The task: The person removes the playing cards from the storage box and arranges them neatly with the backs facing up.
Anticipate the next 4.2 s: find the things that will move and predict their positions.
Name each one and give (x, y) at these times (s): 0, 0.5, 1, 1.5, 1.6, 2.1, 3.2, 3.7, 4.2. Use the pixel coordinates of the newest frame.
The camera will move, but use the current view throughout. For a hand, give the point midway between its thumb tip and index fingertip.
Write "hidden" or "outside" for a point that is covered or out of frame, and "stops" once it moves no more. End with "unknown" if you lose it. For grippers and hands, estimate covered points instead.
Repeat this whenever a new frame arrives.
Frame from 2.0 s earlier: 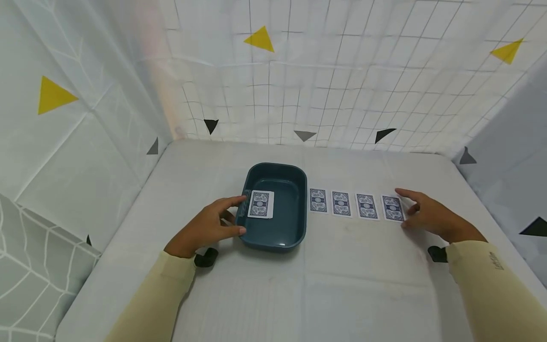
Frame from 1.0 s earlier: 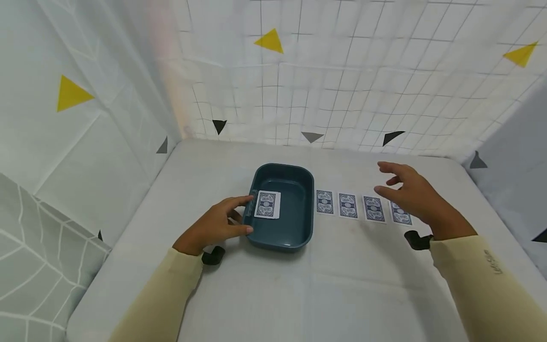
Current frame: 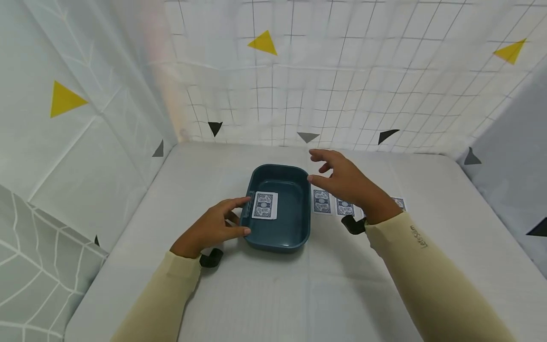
right hand: (315, 164) (292, 163) (278, 175) (272, 187) (272, 189) (271, 201) (277, 207) (275, 202) (272, 197)

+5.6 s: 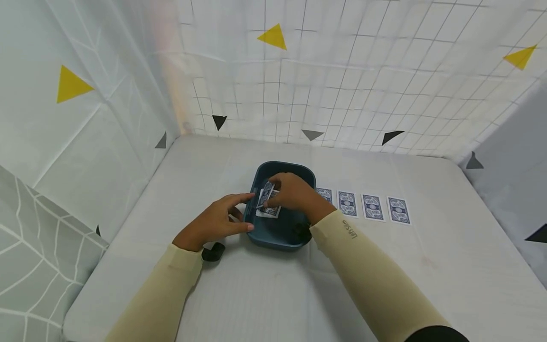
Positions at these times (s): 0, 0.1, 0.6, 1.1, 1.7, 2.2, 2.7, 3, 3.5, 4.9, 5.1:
blue-backed playing card: (266, 194) (266, 194) (273, 187) (303, 168) (353, 168) (398, 181) (424, 194) (427, 203) (428, 213) stops
right hand: (272, 192) (273, 190) (281, 184) (314, 170) (364, 172) (409, 185) (435, 198) (438, 205) (441, 216) (395, 174) (379, 169)

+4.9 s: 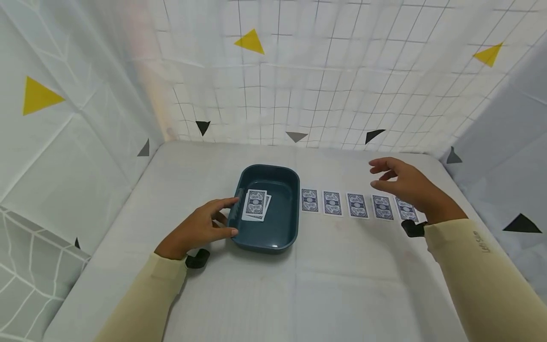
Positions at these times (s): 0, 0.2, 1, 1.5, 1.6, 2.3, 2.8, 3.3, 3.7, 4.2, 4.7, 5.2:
right hand: (375, 173) (359, 168) (287, 176) (265, 182) (263, 183) (264, 199) (265, 202) (265, 205) (265, 203) (264, 200) (263, 198) (264, 191)

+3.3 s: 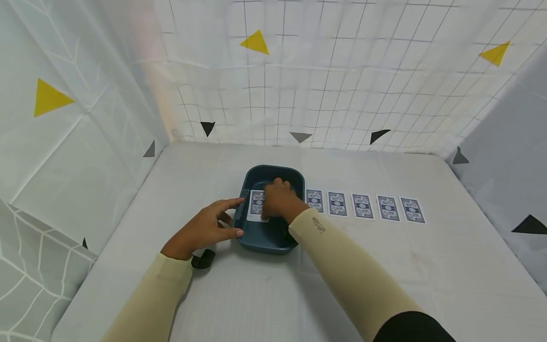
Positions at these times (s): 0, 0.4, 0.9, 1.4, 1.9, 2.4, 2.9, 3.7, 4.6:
blue-backed playing card: (258, 203) (257, 202) (257, 202) (256, 201) (261, 198) (278, 185) (313, 182) (384, 180) (429, 198)
right hand: (270, 206) (270, 203) (268, 200) (268, 198) (268, 191) (287, 179) (321, 177) (392, 177) (437, 193)

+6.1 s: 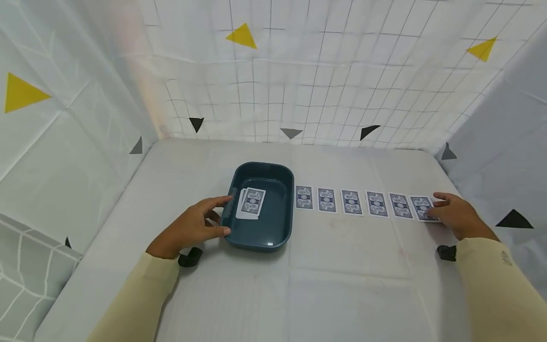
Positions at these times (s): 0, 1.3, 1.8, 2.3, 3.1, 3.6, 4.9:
blue-backed playing card: (252, 200) (252, 200) (252, 200) (252, 200) (252, 200) (249, 201) (245, 189)
right hand: (440, 206) (365, 163) (311, 164) (269, 173) (256, 188) (256, 202) (254, 188)

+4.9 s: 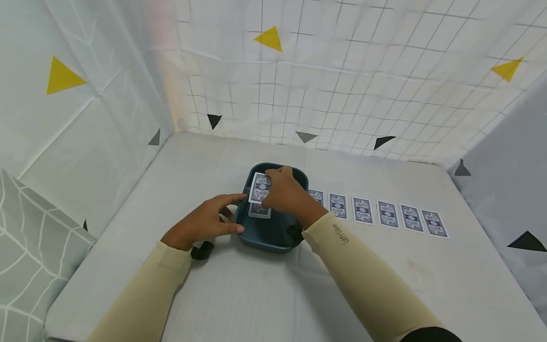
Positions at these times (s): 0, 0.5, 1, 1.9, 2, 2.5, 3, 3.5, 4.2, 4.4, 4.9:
blue-backed playing card: (261, 188) (277, 182) (308, 192) (317, 234) (315, 235) (314, 234) (312, 238) (312, 238) (312, 238) (312, 238) hidden
right hand: (269, 188) (286, 182) (315, 192) (324, 232) (323, 234) (324, 232) (323, 204) (302, 187) (273, 170) (269, 174) (267, 188)

